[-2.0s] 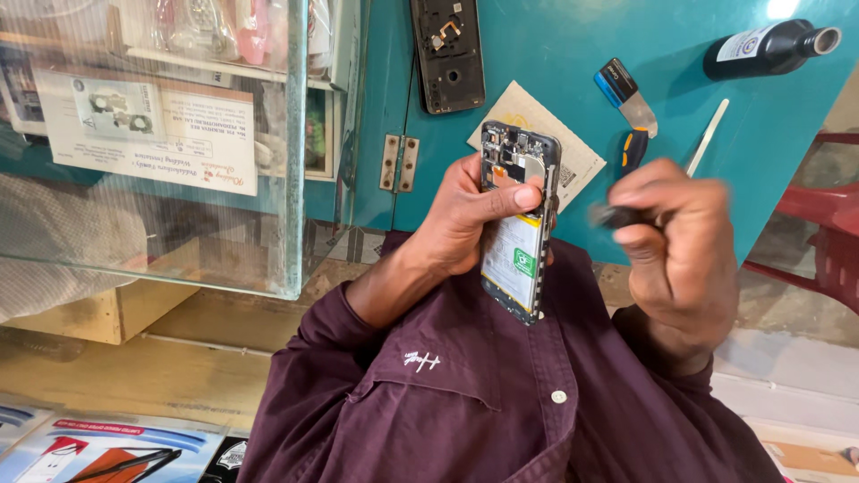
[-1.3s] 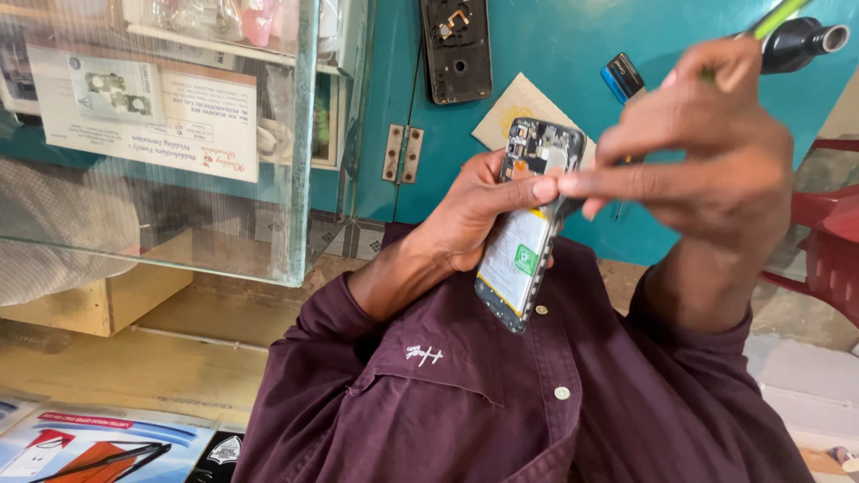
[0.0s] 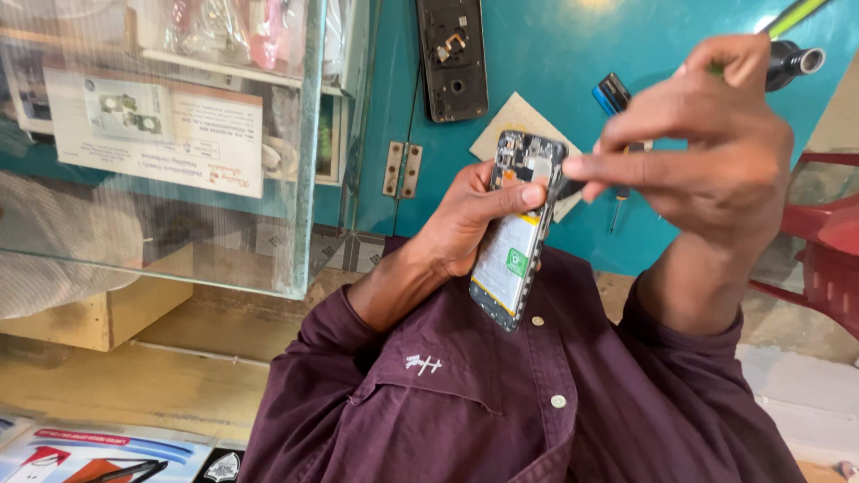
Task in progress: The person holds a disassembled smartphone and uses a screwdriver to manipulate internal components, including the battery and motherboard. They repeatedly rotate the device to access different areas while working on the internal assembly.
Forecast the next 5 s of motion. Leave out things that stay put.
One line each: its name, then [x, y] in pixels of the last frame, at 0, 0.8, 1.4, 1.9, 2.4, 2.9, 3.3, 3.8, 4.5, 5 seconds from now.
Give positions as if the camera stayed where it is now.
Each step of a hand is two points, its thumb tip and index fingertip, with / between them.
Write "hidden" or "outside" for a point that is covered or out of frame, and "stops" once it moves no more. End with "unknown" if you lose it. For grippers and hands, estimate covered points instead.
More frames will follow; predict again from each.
opened smartphone with exposed battery: [517, 228] [518, 223] [518, 222] [518, 221] [519, 208] [515, 188] [525, 174] [499, 272] [494, 222] [513, 235]
black and green toothbrush: [698, 83] [717, 86] [718, 91] [688, 103] [645, 128] [593, 206] [611, 211] [570, 251] [578, 190] [584, 218]
left hand: [537, 191]/[545, 188] [539, 189]/[542, 180] [538, 186]/[543, 179] [537, 184]/[544, 175] [534, 172]/[539, 157] [513, 144]/[525, 136] [505, 151]/[522, 131] [460, 236]/[483, 234] [468, 168]/[499, 168] [497, 183]/[525, 177]
right hand: [577, 194]/[576, 183] [605, 151]/[592, 156] [596, 165]/[592, 165] [603, 166]/[587, 164] [631, 125]/[633, 108] [547, 216]/[563, 178] [559, 200]/[564, 175] [536, 265]/[525, 244] [566, 233]/[546, 126] [560, 221]/[574, 191]

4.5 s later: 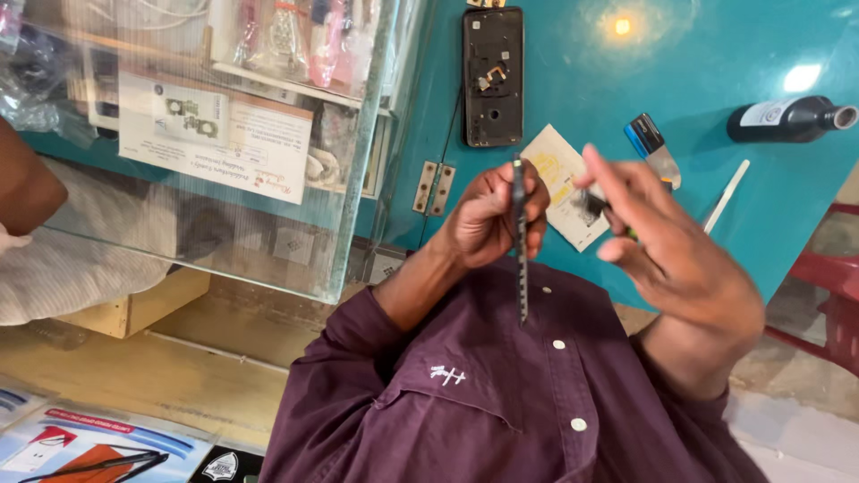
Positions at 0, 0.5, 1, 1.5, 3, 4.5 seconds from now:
opened smartphone with exposed battery: [519, 239] [535, 253] [533, 256] [532, 254] [532, 257] [526, 252]
black and green toothbrush: [607, 212] [608, 241] [624, 240] [609, 235] [602, 255] [593, 249]
left hand: [498, 186]/[527, 188] [524, 203]/[550, 199] [530, 202]/[543, 209] [532, 199]/[545, 208] [523, 203]/[543, 205] [518, 199]/[535, 202]
right hand: [593, 252]/[580, 151] [583, 243]/[600, 215] [577, 260]/[577, 246] [565, 251]/[557, 243] [570, 285]/[549, 270] [560, 277]/[544, 267]

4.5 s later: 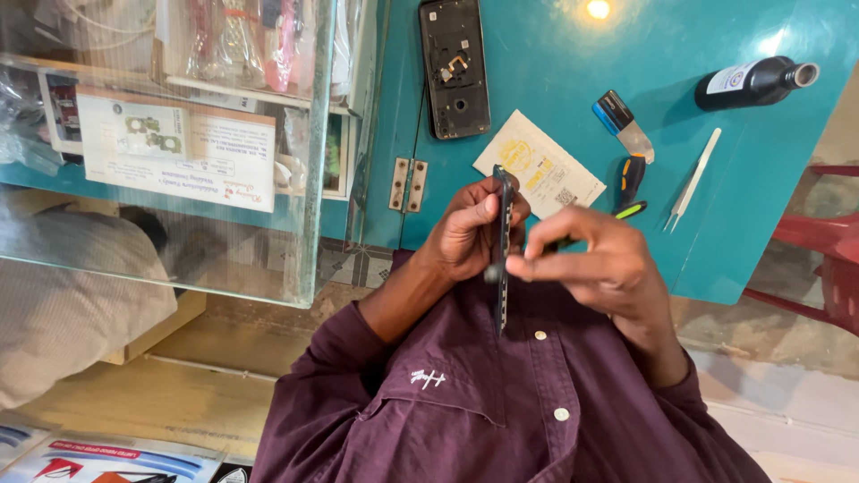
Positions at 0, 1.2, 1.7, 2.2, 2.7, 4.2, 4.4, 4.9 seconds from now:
opened smartphone with exposed battery: [503, 248] [498, 236] [519, 226] [531, 249] [536, 239] [518, 202] [506, 214] [507, 244]
black and green toothbrush: [566, 241] [566, 257] [607, 235] [654, 247] [717, 241] [689, 211] [642, 215] [615, 226]
left hand: [490, 196]/[509, 197] [480, 195]/[503, 188] [530, 241]/[508, 211] [545, 240]/[528, 226] [548, 242]/[523, 221] [534, 212]/[509, 188] [515, 193]/[493, 171] [487, 166]/[507, 179]
right hand: [537, 271]/[518, 263] [544, 290]/[515, 280] [603, 269]/[595, 188] [548, 266]/[570, 242] [615, 230]/[627, 226] [635, 196]/[650, 190] [580, 210]/[581, 203] [564, 233]/[558, 229]

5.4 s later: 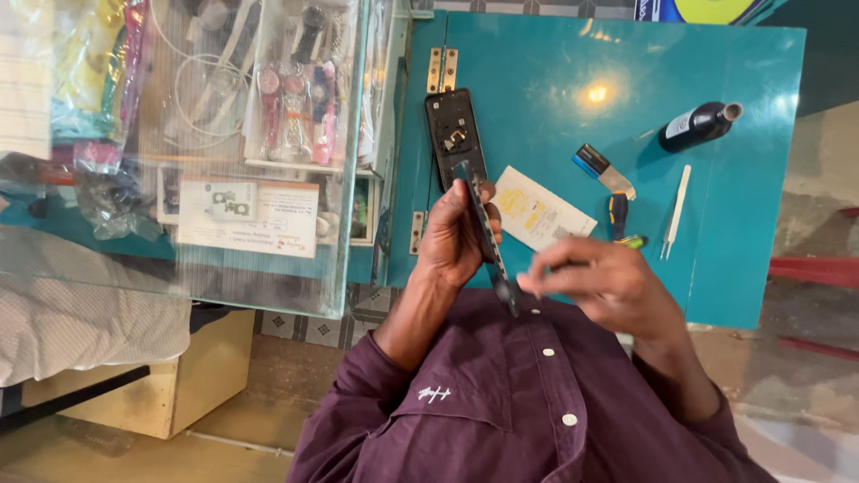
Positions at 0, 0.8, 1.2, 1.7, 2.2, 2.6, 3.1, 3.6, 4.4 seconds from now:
opened smartphone with exposed battery: [485, 235] [526, 207] [505, 235] [515, 234] [496, 234] [501, 234] [481, 235] stops
black and green toothbrush: [574, 264] [595, 265] [601, 247] [629, 202] [660, 207] [647, 203] [634, 196] [624, 201] [583, 165]
left hand: [456, 181]/[483, 194] [446, 197]/[512, 170] [511, 223]/[507, 207] [522, 243]/[513, 224] [505, 237]/[501, 220] [510, 237]/[507, 218] [496, 234]/[485, 216] [499, 235]/[488, 216] [467, 199]/[483, 197]
right hand: [543, 288]/[532, 284] [541, 265]/[551, 250] [576, 263]/[574, 208] [552, 229]/[562, 205] [588, 210]/[591, 199] [578, 204]/[570, 205] [569, 203]/[565, 197] [571, 205]/[571, 202] [527, 196]/[522, 189]

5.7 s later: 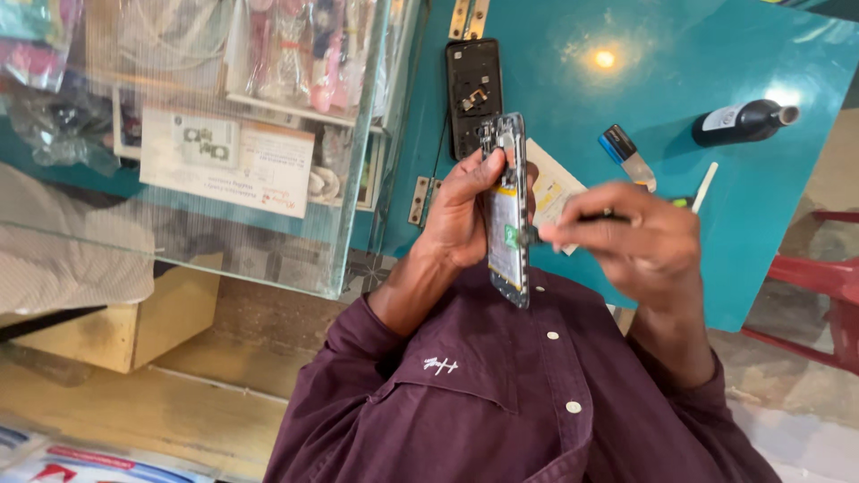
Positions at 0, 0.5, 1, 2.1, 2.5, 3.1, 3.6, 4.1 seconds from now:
opened smartphone with exposed battery: [506, 211] [507, 195] [503, 177] [503, 172] [539, 185] [556, 241] [548, 247] [541, 263]
black and green toothbrush: [607, 217] [610, 245] [593, 242] [584, 235] [636, 265] [650, 247] [647, 221] [664, 227]
left hand: [492, 154]/[514, 157] [488, 140]/[513, 144] [477, 127]/[498, 127] [471, 127]/[493, 127] [469, 149]/[492, 145] [552, 271]/[551, 244] [548, 273]/[544, 239] [553, 287]/[543, 263]
right hand: [563, 226]/[548, 225] [559, 266]/[543, 256] [556, 246]/[556, 242] [542, 255]/[569, 199] [590, 231]/[607, 225] [585, 225]/[597, 214] [619, 238]/[623, 197] [579, 242]/[591, 211]

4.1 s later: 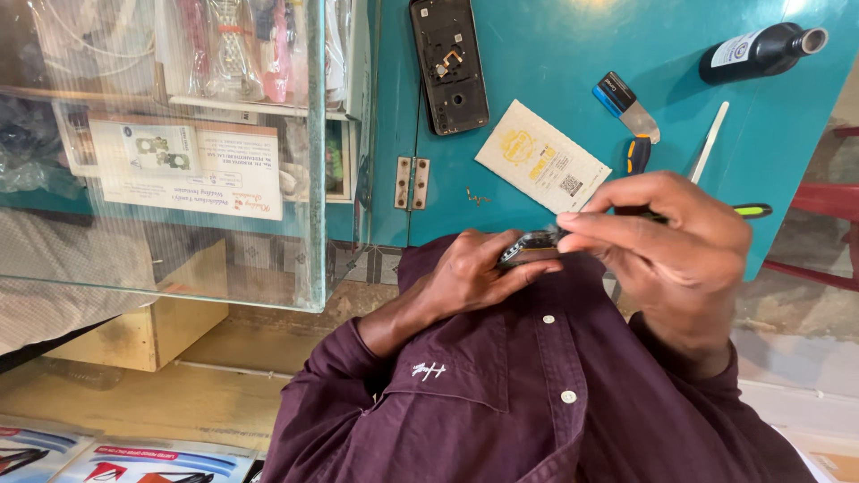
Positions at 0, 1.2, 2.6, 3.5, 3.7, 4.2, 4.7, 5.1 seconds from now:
opened smartphone with exposed battery: [530, 250] [522, 254] [494, 218] [494, 214] [497, 198] [486, 160] [445, 150] [438, 156]
black and green toothbrush: [655, 219] [638, 225] [604, 222] [596, 216] [581, 254] [593, 239] [699, 416] [583, 448]
left hand: [545, 275]/[532, 250] [540, 275]/[536, 251] [495, 199]/[510, 186] [488, 184]/[513, 177] [486, 166]/[512, 172] [466, 131]/[499, 131] [415, 123]/[446, 123] [405, 130]/[438, 136]
right hand: [560, 239]/[569, 208] [566, 247]/[546, 232] [553, 240]/[541, 233] [543, 231]/[531, 227] [546, 282]/[525, 277] [571, 254]/[580, 218] [629, 299]/[647, 267] [662, 323]/[678, 296]

